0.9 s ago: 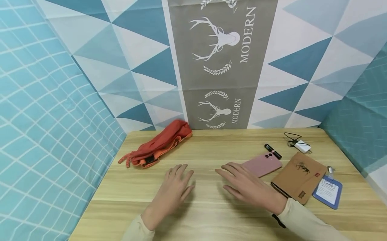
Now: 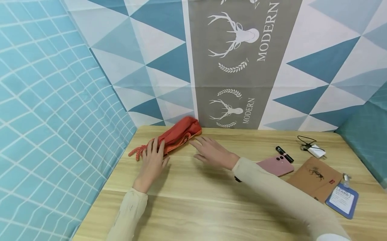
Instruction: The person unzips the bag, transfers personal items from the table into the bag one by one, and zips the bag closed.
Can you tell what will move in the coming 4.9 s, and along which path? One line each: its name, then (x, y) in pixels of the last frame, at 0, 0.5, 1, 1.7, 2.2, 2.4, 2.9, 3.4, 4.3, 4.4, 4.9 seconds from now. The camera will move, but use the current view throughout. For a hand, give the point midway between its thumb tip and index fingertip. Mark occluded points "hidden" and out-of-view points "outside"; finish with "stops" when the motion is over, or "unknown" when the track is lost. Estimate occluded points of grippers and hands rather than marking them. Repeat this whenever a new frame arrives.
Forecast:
red waist bag: (175, 137) (170, 140) (171, 143) (179, 149) (202, 156) (205, 157) (210, 159) (229, 162) (237, 177) (236, 178) (237, 181)
left hand: (163, 150) (167, 159) (169, 164) (166, 151) (175, 167) (179, 169) (180, 173) (203, 179) (207, 199) (208, 200) (209, 202)
right hand: (187, 149) (170, 138) (179, 135) (192, 140) (218, 151) (220, 158) (225, 171) (210, 176) (211, 192) (212, 194) (207, 198)

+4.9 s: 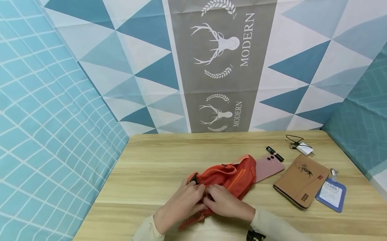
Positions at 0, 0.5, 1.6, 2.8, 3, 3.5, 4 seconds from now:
red waist bag: (224, 182) (223, 180) (215, 180) (213, 180) (211, 181) (213, 178) (209, 179)
left hand: (201, 205) (199, 196) (191, 189) (189, 195) (193, 187) (201, 179) (190, 163)
right hand: (199, 202) (207, 186) (221, 172) (233, 151) (224, 160) (214, 184) (215, 198)

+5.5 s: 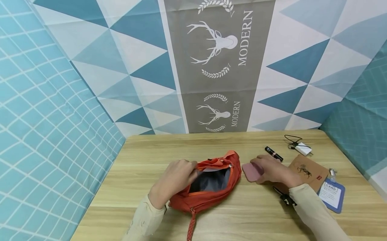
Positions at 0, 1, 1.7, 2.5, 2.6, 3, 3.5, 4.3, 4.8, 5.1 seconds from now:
red waist bag: (207, 183) (207, 183) (206, 183) (208, 188) (208, 188) (211, 188) stops
pink smartphone: (258, 169) (257, 162) (234, 166) (212, 186) (214, 184) (215, 182) (213, 186) stops
left hand: (190, 174) (190, 174) (193, 174) (198, 180) (196, 180) (198, 179) (198, 178) stops
right hand: (251, 174) (257, 162) (237, 171) (215, 189) (217, 186) (217, 183) (212, 196) (214, 209) (215, 203) (211, 199)

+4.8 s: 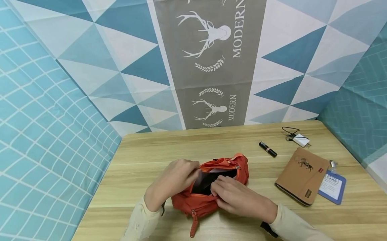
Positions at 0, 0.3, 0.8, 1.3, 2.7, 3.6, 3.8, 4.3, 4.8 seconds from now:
red waist bag: (209, 185) (209, 186) (211, 192) (215, 195) (215, 200) (221, 188) (221, 186) (221, 182) (222, 178)
left hand: (192, 175) (193, 175) (198, 183) (209, 189) (217, 181) (193, 191) (186, 191) (179, 187) (169, 185)
right hand: (213, 200) (208, 196) (227, 178) (240, 176) (236, 177) (245, 169) (246, 168) (248, 166) (249, 161)

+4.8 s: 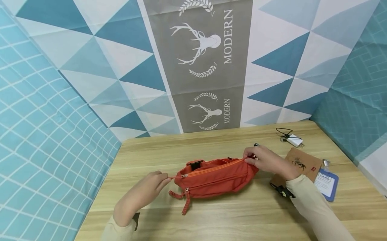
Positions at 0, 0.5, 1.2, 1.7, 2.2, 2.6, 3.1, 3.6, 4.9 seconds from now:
red waist bag: (216, 178) (215, 182) (221, 178) (219, 171) (221, 169) (222, 170) (219, 172) (213, 174) (212, 175)
left hand: (166, 186) (176, 182) (194, 193) (195, 179) (204, 187) (209, 196) (204, 191) (192, 194) (210, 182)
right hand: (242, 162) (240, 162) (238, 156) (211, 194) (212, 196) (213, 196) (220, 184) (240, 164) (224, 187)

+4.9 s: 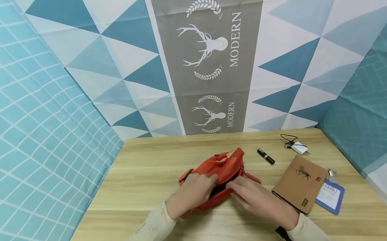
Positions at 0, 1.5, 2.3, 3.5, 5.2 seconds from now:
left hand: (211, 187) (196, 171) (201, 175) (199, 177) (200, 181)
right hand: (226, 192) (242, 157) (265, 171) (208, 195) (284, 187)

